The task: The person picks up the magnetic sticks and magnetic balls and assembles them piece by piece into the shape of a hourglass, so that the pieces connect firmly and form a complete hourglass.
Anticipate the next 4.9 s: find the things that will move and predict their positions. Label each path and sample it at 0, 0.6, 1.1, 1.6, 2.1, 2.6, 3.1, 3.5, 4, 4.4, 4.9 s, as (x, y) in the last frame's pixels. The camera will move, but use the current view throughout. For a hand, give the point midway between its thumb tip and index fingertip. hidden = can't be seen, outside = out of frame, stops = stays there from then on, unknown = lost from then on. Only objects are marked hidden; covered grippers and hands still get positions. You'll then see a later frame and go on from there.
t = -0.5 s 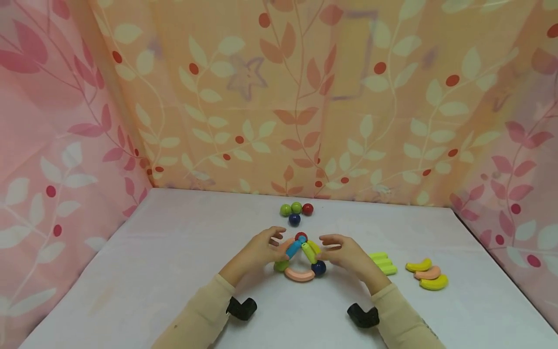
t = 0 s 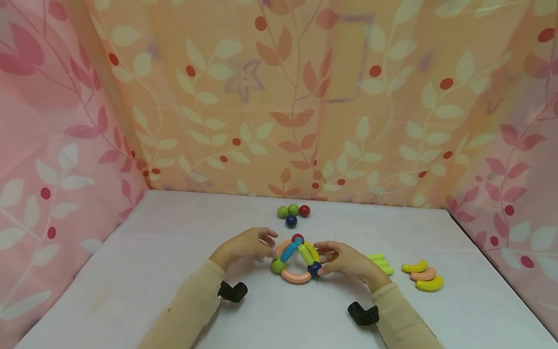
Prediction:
green magnetic ball: (282, 211) (282, 211) (283, 212) (276, 213) (285, 222) (295, 230) (299, 238) stops
left hand: (277, 244) (277, 207) (283, 211) (277, 212) (285, 222) (296, 231) (301, 240) (300, 243) (288, 254) stops
right hand: (315, 261) (315, 261) (314, 261) (314, 261) (314, 260) (314, 261) (314, 260) (314, 262) (311, 256) (304, 255) (304, 255)

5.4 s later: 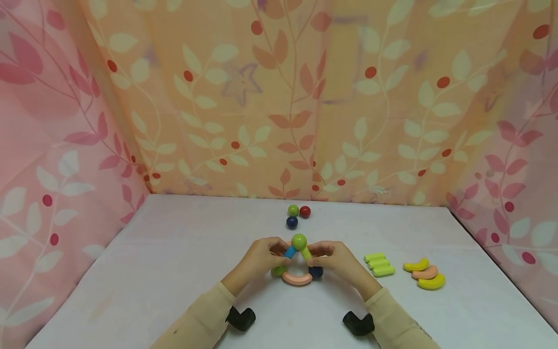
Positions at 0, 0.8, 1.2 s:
left hand: (289, 258) (278, 257) (278, 261)

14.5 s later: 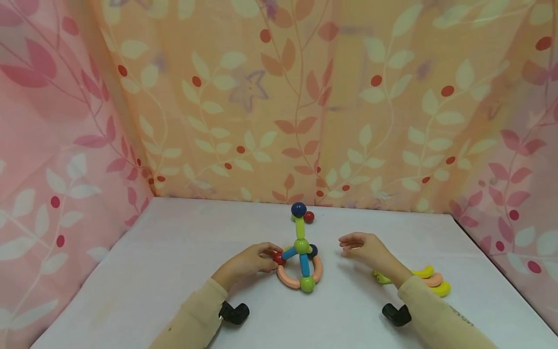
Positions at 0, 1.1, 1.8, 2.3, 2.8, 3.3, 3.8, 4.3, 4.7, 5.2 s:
lime green magnetic stick: (300, 229) (300, 229) (300, 229) (300, 229) (300, 229) (300, 229) (300, 229) (291, 246) (291, 241) (295, 233)
dark blue magnetic ball: (299, 209) (299, 209) (299, 209) (299, 209) (299, 209) (299, 209) (299, 209) (284, 244) (281, 233) (286, 215)
lime green magnetic stick: (378, 273) (383, 271) (373, 265) (347, 246) (324, 233) (315, 234) stops

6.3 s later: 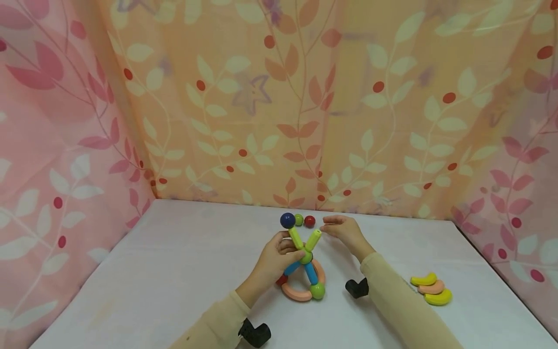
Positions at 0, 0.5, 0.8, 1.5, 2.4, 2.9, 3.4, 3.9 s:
red magnetic ball: (310, 221) (310, 221) (308, 221) (313, 226) (322, 221) stops
right hand: (322, 223) (314, 219) (310, 218) (312, 225) (322, 218) (319, 219) (324, 218) (372, 232)

